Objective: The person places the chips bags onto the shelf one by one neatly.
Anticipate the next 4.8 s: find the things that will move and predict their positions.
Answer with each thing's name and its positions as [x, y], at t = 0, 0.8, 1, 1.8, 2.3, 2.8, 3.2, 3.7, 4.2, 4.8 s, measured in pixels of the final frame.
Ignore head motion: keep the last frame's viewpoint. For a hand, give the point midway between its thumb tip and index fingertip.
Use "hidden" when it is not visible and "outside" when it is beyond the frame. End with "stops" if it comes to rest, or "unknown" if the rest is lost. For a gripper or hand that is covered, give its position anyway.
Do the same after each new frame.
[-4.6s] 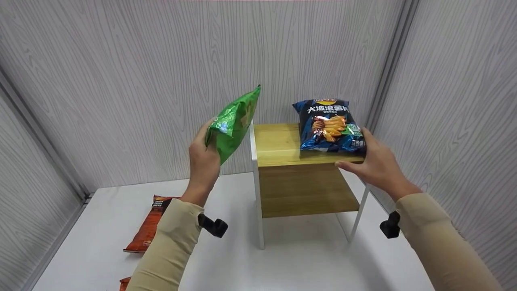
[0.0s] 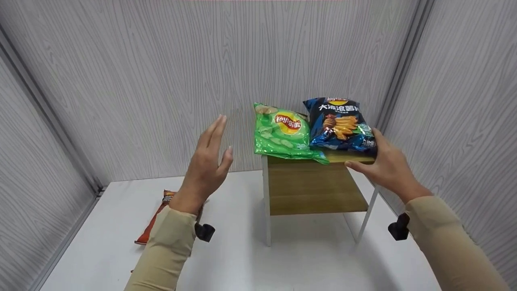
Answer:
red and black chips bag: [158, 218] [158, 218] [158, 218] [177, 217] [179, 215] [180, 214] [193, 211] [206, 209] [217, 206] [213, 201]

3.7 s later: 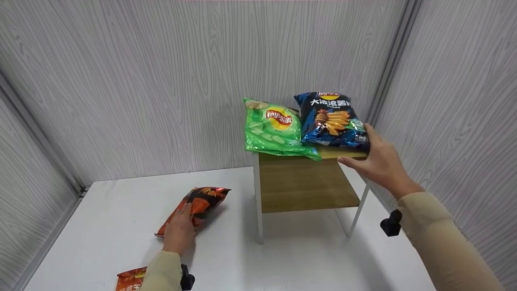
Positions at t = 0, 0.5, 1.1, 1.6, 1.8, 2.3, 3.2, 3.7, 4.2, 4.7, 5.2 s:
red and black chips bag: [194, 211] [206, 207] [201, 202] [202, 217] [205, 220] [200, 230] [202, 229] [201, 228] [198, 226] [196, 222] [197, 218]
left hand: [190, 209] [187, 201] [182, 198] [187, 212] [188, 220] [175, 213] [217, 225] [217, 234] [214, 229] [206, 222] [200, 217]

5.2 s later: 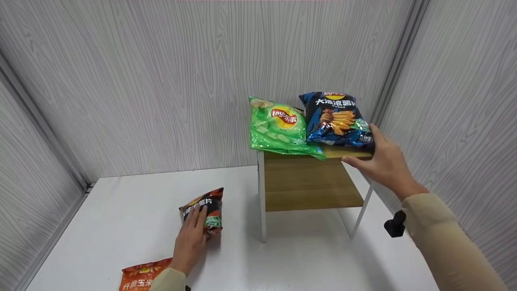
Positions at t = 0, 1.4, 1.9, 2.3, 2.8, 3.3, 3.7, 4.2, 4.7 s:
red and black chips bag: [203, 213] [212, 209] [221, 220] [239, 231] [264, 239] [288, 243] [305, 236] [310, 212] [309, 196]
left hand: [204, 215] [197, 212] [205, 223] [226, 236] [255, 251] [280, 258] [294, 249] [303, 218] [312, 199]

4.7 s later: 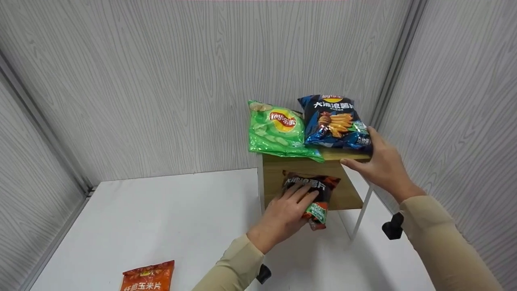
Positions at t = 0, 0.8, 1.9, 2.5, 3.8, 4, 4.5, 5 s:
red and black chips bag: [308, 198] [316, 192] hidden [334, 185] stops
left hand: [311, 201] [331, 196] unknown

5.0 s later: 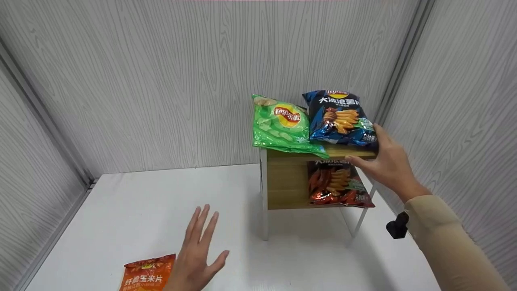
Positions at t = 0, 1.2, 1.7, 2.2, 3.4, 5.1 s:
small orange chips bag: [148, 277] [150, 278] [169, 271] [206, 255] [231, 244] [232, 246]
left hand: [221, 228] [163, 282] [185, 268] [218, 251] [245, 244] [228, 238]

